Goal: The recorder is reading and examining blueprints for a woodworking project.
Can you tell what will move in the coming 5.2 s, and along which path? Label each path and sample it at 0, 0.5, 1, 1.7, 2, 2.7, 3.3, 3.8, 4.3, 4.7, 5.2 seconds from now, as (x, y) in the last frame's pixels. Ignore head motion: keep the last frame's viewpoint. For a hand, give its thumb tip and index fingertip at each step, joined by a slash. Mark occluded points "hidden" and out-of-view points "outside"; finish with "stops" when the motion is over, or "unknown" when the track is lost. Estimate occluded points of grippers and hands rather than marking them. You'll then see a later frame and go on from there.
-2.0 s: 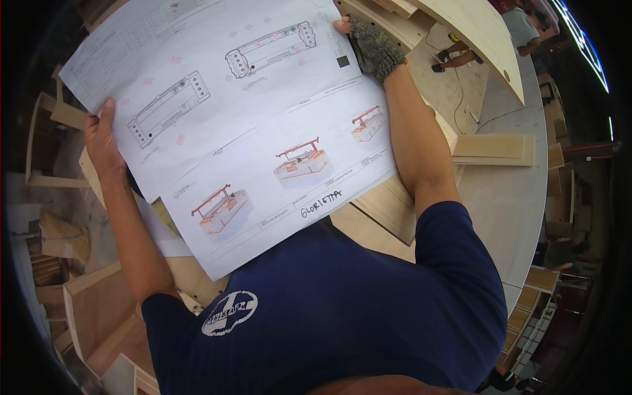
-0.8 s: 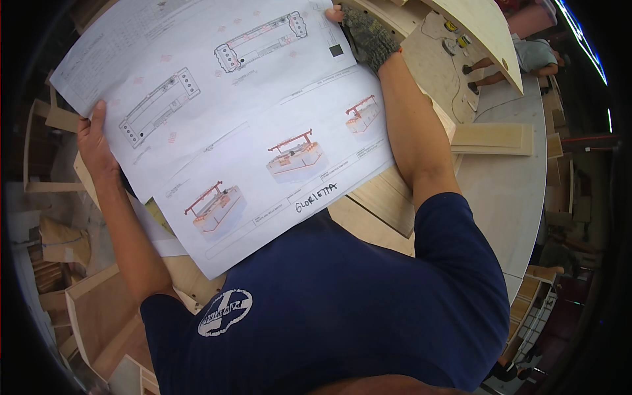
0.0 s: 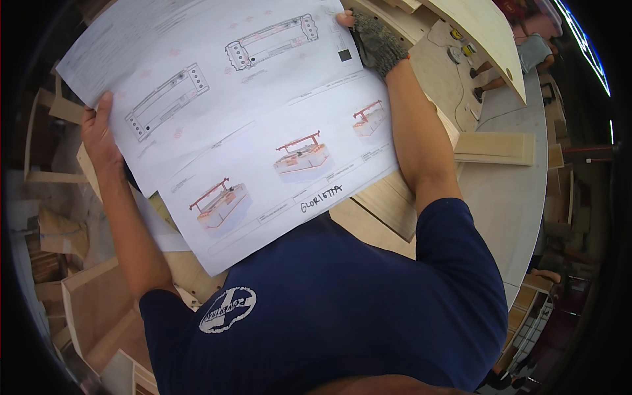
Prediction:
right hand: (340, 18)/(335, 20) (341, 16)/(351, 8) (341, 17)/(337, 15) (338, 18)/(329, 16) (339, 18)/(335, 18) (336, 19)/(336, 22) (341, 14)/(332, 18) (339, 16)/(333, 20) (339, 17)/(338, 20) (340, 15)/(334, 20) (338, 14)/(333, 18)

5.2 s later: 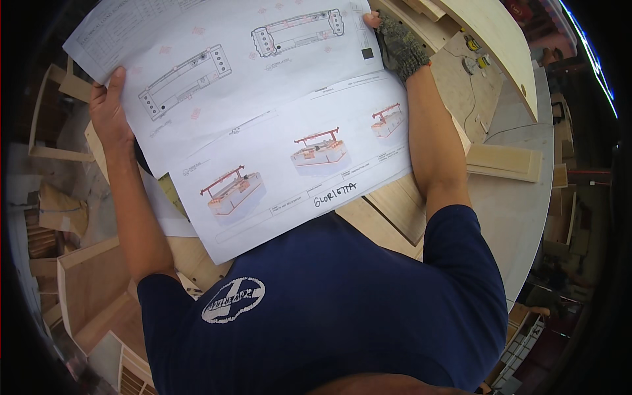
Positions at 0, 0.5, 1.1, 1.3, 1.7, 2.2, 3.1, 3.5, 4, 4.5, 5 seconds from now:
right hand: (364, 14)/(358, 18) (363, 15)/(364, 22) (368, 15)/(375, 14) (369, 17)/(376, 14) (365, 18)/(373, 13) (369, 18)/(375, 11) (370, 14)/(378, 5) (370, 15)/(375, 8) (371, 18)/(369, 15) stops

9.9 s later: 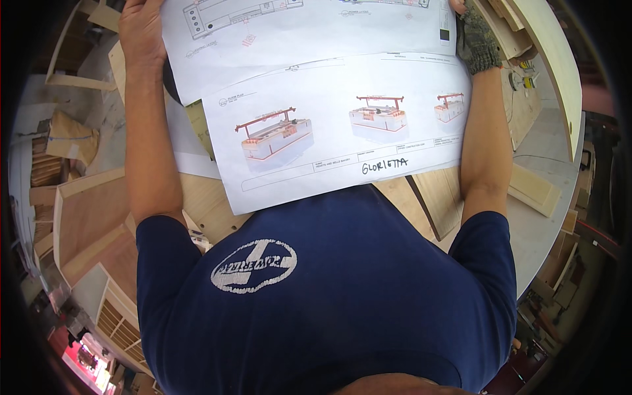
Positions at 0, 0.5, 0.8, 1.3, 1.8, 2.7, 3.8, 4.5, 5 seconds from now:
white blueprint sheets: (310, 29) (310, 29) (310, 29) (310, 29) (310, 29) (309, 29) (310, 29) (322, 33) (321, 32)

